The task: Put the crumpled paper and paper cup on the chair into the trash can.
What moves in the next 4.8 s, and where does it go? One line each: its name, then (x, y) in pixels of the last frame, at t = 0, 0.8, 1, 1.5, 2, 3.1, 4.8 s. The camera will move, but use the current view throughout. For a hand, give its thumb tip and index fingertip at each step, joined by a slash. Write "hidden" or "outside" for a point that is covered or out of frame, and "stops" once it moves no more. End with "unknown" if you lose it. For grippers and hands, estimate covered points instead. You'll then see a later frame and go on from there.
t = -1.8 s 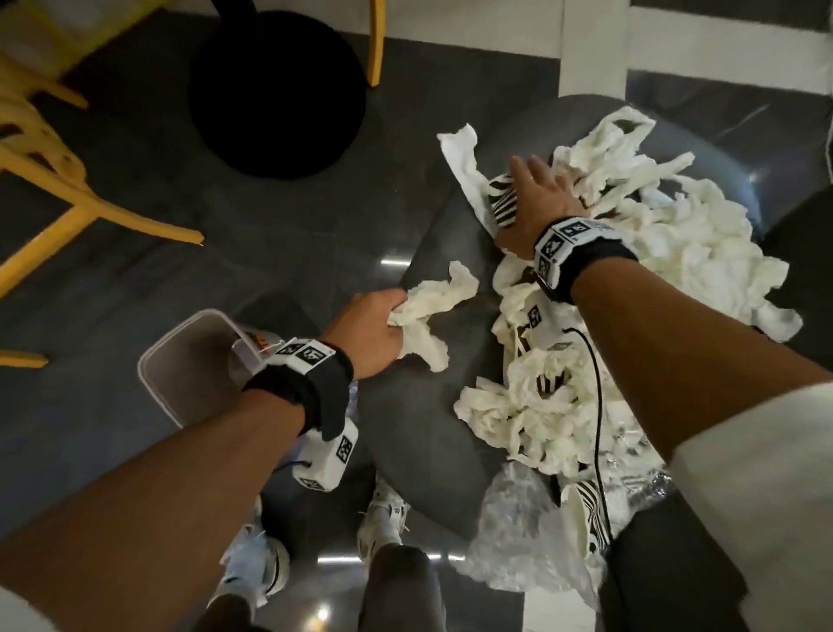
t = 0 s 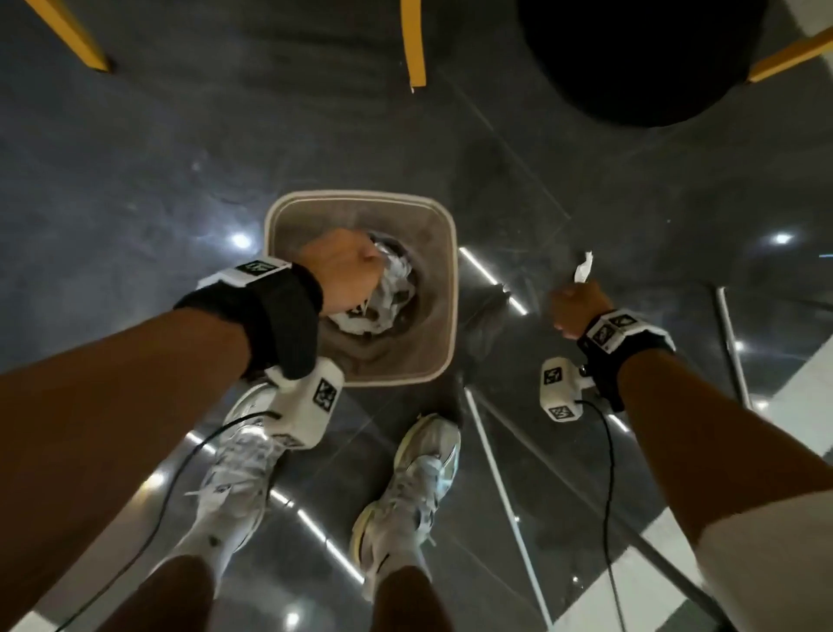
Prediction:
beige trash can: (363, 288) (360, 289) (354, 284) (376, 301) (416, 373) (416, 373) (433, 230)
small crumpled white paper: (380, 293) (369, 292) (356, 275) (392, 310) (437, 387) (437, 387) hidden
zebra-striped paper cup: hidden hidden (342, 288) (374, 308) (434, 410) (434, 410) hidden
short white paper scrap: (583, 267) (510, 262) (397, 247) hidden hidden hidden hidden
crumpled white paper clump: outside outside outside outside outside outside (119, 65)
translucent plastic bag: outside outside outside outside outside outside (40, 334)
left hand: (373, 255)/(373, 273) (337, 281)/(331, 306) (313, 304)/(315, 326) (337, 322)/(332, 350) outside outside outside
right hand: (559, 303)/(554, 308) (519, 253)/(507, 260) (377, 294)/(371, 328) (500, 427)/(469, 405) outside outside unknown

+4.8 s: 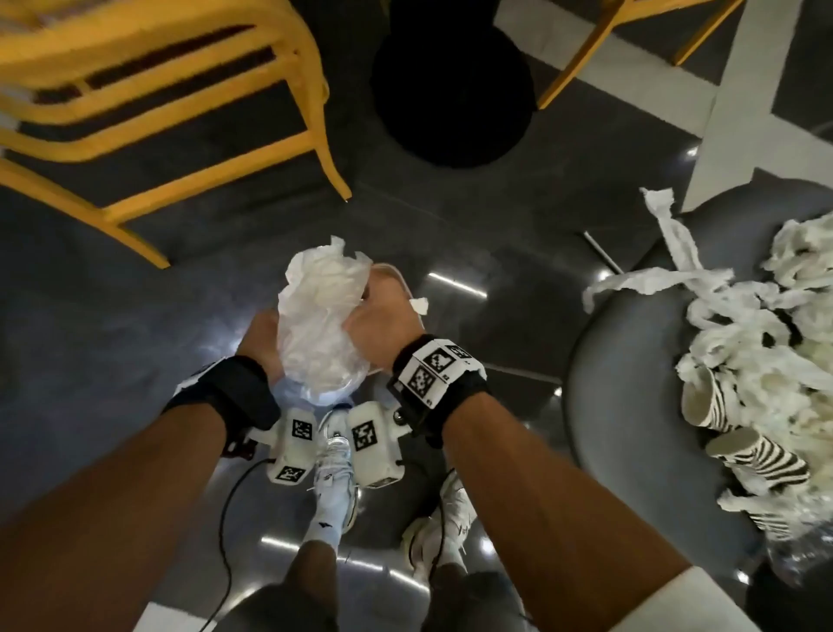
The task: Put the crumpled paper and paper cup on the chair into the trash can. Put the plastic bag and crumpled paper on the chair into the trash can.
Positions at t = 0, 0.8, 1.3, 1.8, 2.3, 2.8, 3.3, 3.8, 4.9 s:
beige trash can: (388, 280) (368, 317) (381, 318) (364, 330) (351, 339) (371, 320) (375, 318) stops
crumpled white paper clump: (325, 280) (368, 299) hidden hidden hidden hidden hidden hidden hidden
translucent plastic bag: (320, 332) (372, 321) (391, 305) (377, 319) (367, 330) (383, 310) (377, 312) hidden (383, 317)
twisted white paper strip: (638, 281) (638, 281) (638, 281) (638, 281) (568, 237) (397, 259) (384, 302) (370, 306) (370, 306)
long white paper strip: (674, 235) (674, 235) (674, 235) (674, 235) (674, 235) (674, 235) (674, 235) (674, 235) (664, 345)
zebra-striped paper cup: (759, 455) (759, 455) (759, 455) (759, 455) (759, 455) (759, 455) (759, 455) (759, 455) (698, 436)
left hand: (287, 345)/(283, 327) (335, 312)/(340, 318) (380, 279)/(383, 280) unknown
right hand: (330, 303)/(330, 298) (406, 345)/(407, 347) (481, 295)/(473, 300) (517, 258)/(529, 266) (501, 251)/(499, 262) (380, 328)/(381, 336) (414, 348)/(407, 352) (655, 444)/(654, 437) (735, 462)/(744, 411)

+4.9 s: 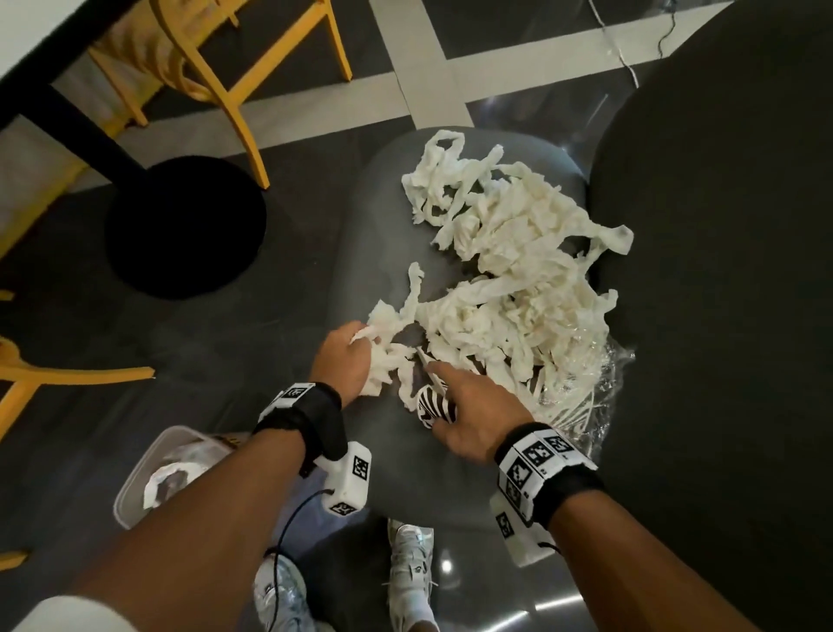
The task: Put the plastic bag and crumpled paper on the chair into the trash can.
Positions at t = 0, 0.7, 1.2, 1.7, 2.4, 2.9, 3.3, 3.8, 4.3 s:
beige trash can: (172, 476) (172, 476) (172, 476) (172, 476) (170, 496) (204, 476) (213, 469) (247, 447) (214, 467)
long white paper strip: (389, 339) (341, 394) (351, 386) (281, 452) (177, 489) (206, 471) (216, 466) (240, 454) (215, 461)
zebra-striped paper cup: (436, 405) (377, 416) (402, 423) (264, 449) (187, 514) (178, 511) (184, 506) (212, 486) (179, 507)
thin white paper scrap: hidden hidden hidden hidden (248, 437) (310, 420) (315, 395) hidden hidden
left hand: (364, 344)/(380, 343) (301, 418)/(309, 386) (340, 439)/(339, 420) (241, 477)/(242, 477) (122, 512)/(124, 514) (128, 526)/(120, 514) (129, 520)/(118, 506) (165, 499)/(170, 490) (122, 511)/(138, 502)
right hand: (436, 424)/(426, 371) (362, 432)/(347, 369) (372, 432)/(397, 419) (236, 468)/(235, 450) (172, 491)/(190, 475) (313, 422)/(312, 414) (312, 417)/(318, 412) (191, 477)/(203, 481) (183, 494)/(185, 491)

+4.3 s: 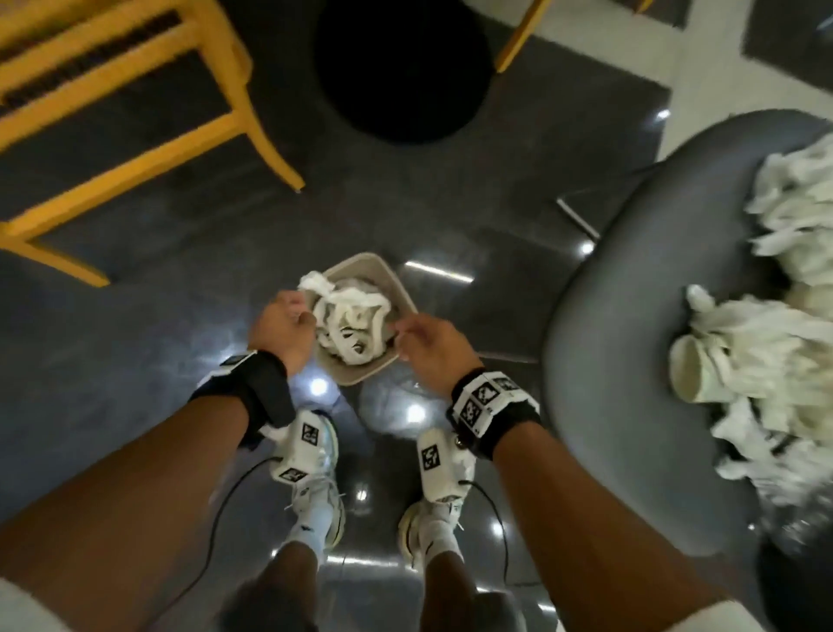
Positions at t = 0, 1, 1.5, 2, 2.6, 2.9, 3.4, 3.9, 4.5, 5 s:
beige trash can: (358, 319) (343, 314) (343, 314) (343, 314) (343, 314) (343, 314) (336, 335) (341, 315) (336, 314) (360, 310)
long white paper strip: (346, 313) (335, 311) (335, 311) (335, 311) (335, 311) (335, 311) (329, 320) (309, 283) (316, 274) (328, 277)
zebra-striped paper cup: (353, 341) (499, 362) hidden hidden hidden hidden hidden hidden hidden hidden
zebra-striped paper cup with crumpled paper: (703, 367) (713, 357) (658, 355) (655, 366) (747, 262) (614, 243) (317, 238) (326, 319) (354, 310) (411, 324)
left hand: (310, 315)/(311, 313) (655, 357)/(659, 321) (671, 329)/(643, 325) (669, 368)/(650, 343) (561, 313)/(560, 310) (454, 325)/(454, 318) (312, 350)/(294, 351) (287, 337)/(290, 338) (331, 323)/(320, 309) (518, 324)/(514, 300)
right hand: (400, 336)/(391, 333) (680, 391)/(716, 339) (639, 363)/(652, 317) (633, 390)/(652, 323) (690, 286)/(703, 243) (569, 267)/(573, 229) (309, 257)/(315, 242) (326, 347)/(358, 310) (396, 327)/(395, 322) (616, 337)/(616, 338)

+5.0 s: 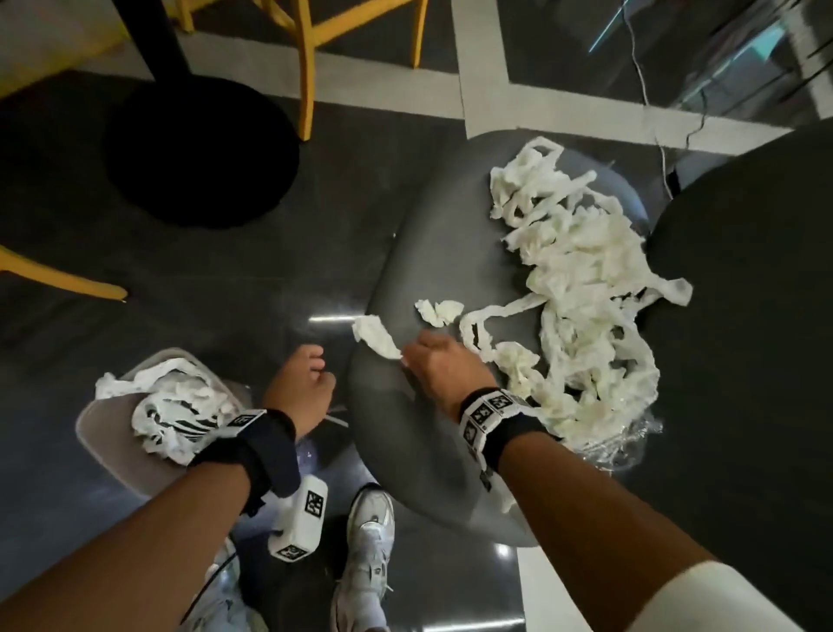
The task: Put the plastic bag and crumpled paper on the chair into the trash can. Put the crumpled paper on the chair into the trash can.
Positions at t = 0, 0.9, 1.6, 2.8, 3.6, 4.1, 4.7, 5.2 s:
beige trash can: (159, 424) (159, 424) (159, 424) (159, 424) (100, 447) (127, 440) (143, 401) (149, 387)
zebra-striped paper cup with crumpled paper: (182, 417) (182, 417) (182, 417) (182, 417) (113, 436) hidden hidden hidden
large wad of white paper: (586, 267) (586, 267) (526, 297) (407, 340) (136, 398) (137, 405) (162, 404) (184, 385)
tiny white paper scrap: hidden hidden hidden hidden hidden (214, 313) (214, 313) (282, 276)
left hand: (325, 375)/(322, 352) (498, 309)/(500, 286) (494, 316)/(512, 331) (404, 334)/(419, 328) (108, 448)/(118, 460) (103, 454)/(111, 459) (99, 434)/(96, 435) (104, 401)/(107, 411)
right hand: (411, 362)/(414, 361) (524, 410)/(501, 388) (591, 286)/(589, 276) (392, 352)/(404, 326) (64, 414)/(69, 389) (86, 408)/(80, 410) (94, 428)/(107, 380) (271, 301)/(280, 285)

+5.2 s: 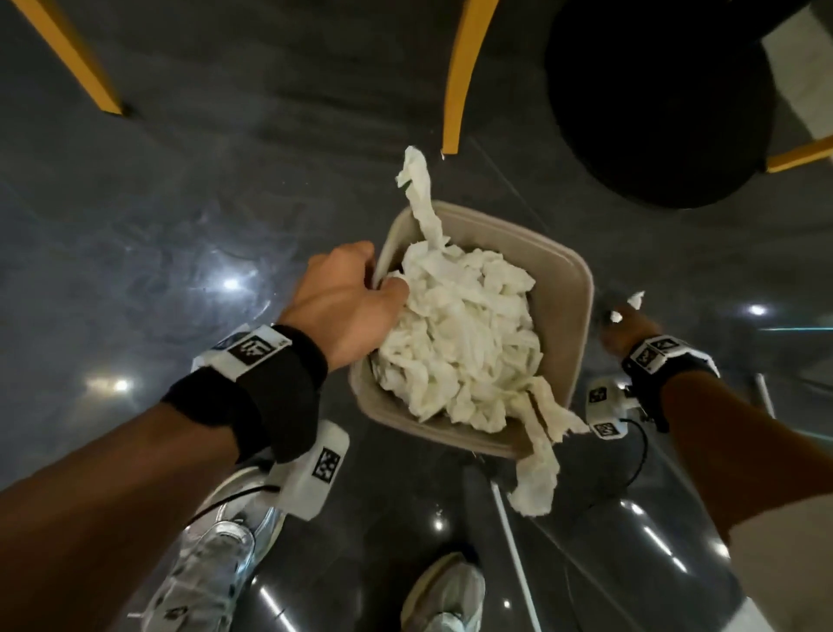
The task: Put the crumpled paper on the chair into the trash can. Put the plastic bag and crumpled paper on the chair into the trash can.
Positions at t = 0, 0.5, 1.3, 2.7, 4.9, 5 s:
beige trash can: (474, 328) (495, 331) (485, 327) hidden (488, 344) (490, 369)
clear plastic bag with paper and cutlery: hidden hidden hidden outside outside (819, 522)
left hand: (400, 280)/(384, 293) (414, 275)/(385, 292) (362, 371)/(365, 332) outside (402, 402)/(379, 374) (401, 418)/(385, 390)
right hand: (590, 317)/(606, 306) (637, 282)/(648, 309) (509, 440)/(497, 381) outside unknown

